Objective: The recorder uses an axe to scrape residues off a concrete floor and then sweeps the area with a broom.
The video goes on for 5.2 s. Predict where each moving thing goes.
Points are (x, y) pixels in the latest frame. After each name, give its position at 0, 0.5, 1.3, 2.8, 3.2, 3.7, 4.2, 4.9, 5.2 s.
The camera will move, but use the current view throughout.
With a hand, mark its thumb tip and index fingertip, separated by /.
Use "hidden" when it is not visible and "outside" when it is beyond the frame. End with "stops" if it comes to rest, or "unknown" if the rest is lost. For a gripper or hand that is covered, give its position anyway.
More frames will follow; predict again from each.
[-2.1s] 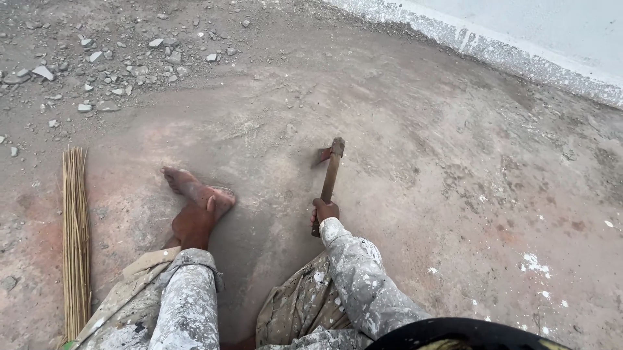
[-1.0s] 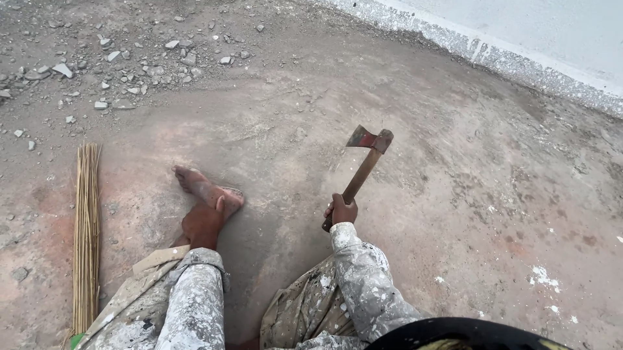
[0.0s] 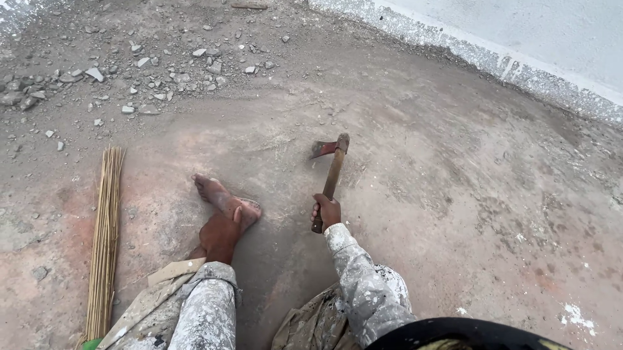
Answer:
wooden-handled axe with red head: (333, 175) (322, 173) (368, 165) (395, 153) (374, 151) (352, 150) (350, 149) (369, 125) (288, 165)
right hand: (317, 195)/(319, 200) (311, 193)/(314, 200) (331, 182)/(331, 190) (351, 170)/(350, 180) (342, 173)/(344, 179) (330, 174)/(332, 181) (330, 173)/(333, 180) (340, 151)/(333, 164) (283, 175)/(287, 189)

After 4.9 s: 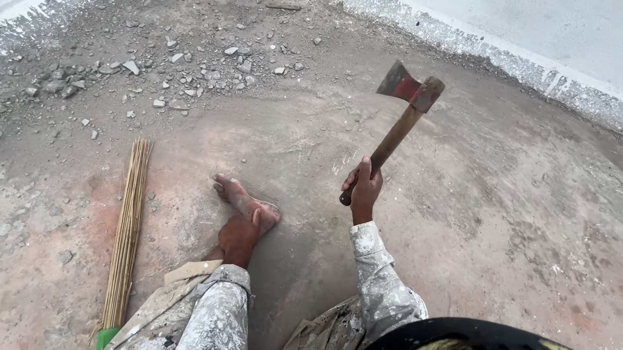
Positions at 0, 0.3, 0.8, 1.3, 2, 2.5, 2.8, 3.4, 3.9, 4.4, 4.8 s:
wooden-handled axe with red head: (397, 134) (310, 169) (315, 159) (342, 145) (305, 171) (316, 162) (379, 118) (412, 123) (397, 102) (366, 111) (312, 157)
right hand: (365, 159)/(357, 171) (305, 179)/(307, 194) (310, 173)/(312, 183) (316, 165)/(315, 175) (298, 182)/(301, 196) (308, 175)/(311, 188) (341, 148)/(338, 159) (352, 145)/(346, 156) (348, 138)/(346, 151) (339, 143)/(338, 152) (304, 175)/(308, 187)

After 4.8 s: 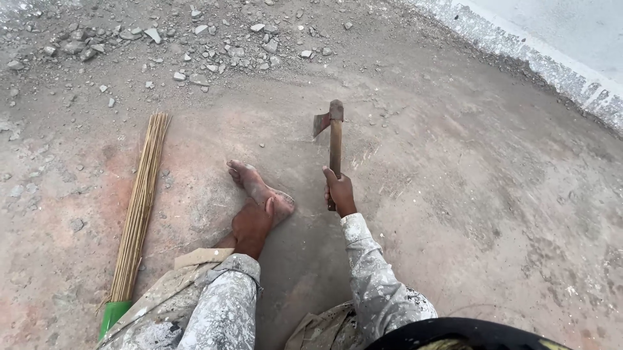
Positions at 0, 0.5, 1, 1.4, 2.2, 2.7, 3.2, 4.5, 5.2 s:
wooden-handled axe with red head: (336, 148) (336, 147) (351, 140) (420, 105) (342, 150) (363, 137) (400, 105) (345, 146) (332, 118)
right hand: (326, 166)/(329, 179) (327, 161)/(327, 173) (330, 163)/(329, 176) (368, 134)/(364, 141) (331, 167)/(333, 178) (343, 161)/(344, 172) (367, 139)/(366, 148) (349, 161)/(364, 178) (338, 149)/(354, 170)

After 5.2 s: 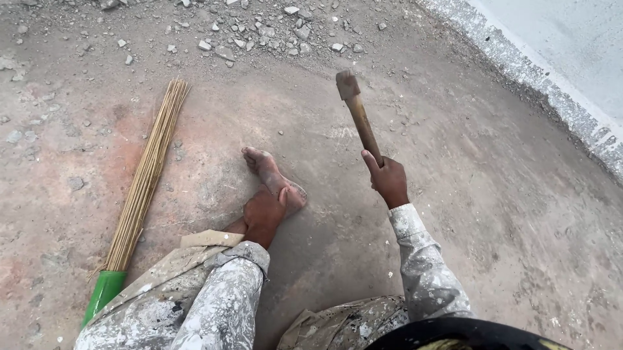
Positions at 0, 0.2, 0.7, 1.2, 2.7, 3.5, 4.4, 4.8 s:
wooden-handled axe with red head: (362, 123) (398, 107) (413, 104) (376, 123) (356, 153) (371, 116) (355, 151) (349, 129)
right hand: (362, 155)/(372, 178) (376, 144)/(377, 157) (401, 143)/(391, 165) (376, 155)/(379, 179) (361, 168)/(368, 190) (374, 155)/(380, 179) (360, 167)/(371, 188) (358, 161)/(367, 171)

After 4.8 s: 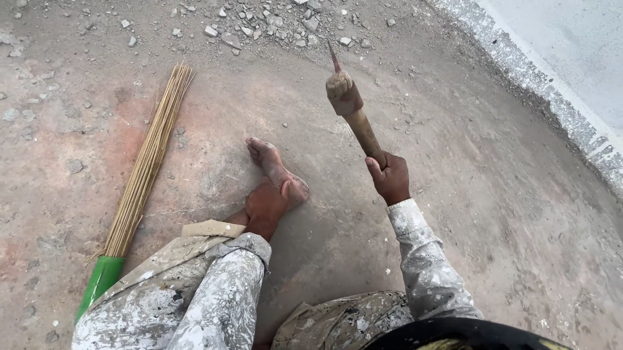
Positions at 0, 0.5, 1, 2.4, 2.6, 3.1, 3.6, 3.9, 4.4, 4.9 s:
wooden-handled axe with red head: (359, 124) (364, 124) (385, 102) (366, 138) (371, 114) (387, 113) (368, 128) (361, 140) (373, 128) (439, 208)
right hand: (366, 156)/(374, 167) (370, 156)/(379, 170) (388, 143)/(390, 166) (369, 155)/(376, 183) (376, 147)/(379, 173) (391, 146)/(391, 175) (373, 153)/(375, 181) (370, 163)/(376, 183) (378, 153)/(375, 179) (432, 236)/(424, 257)

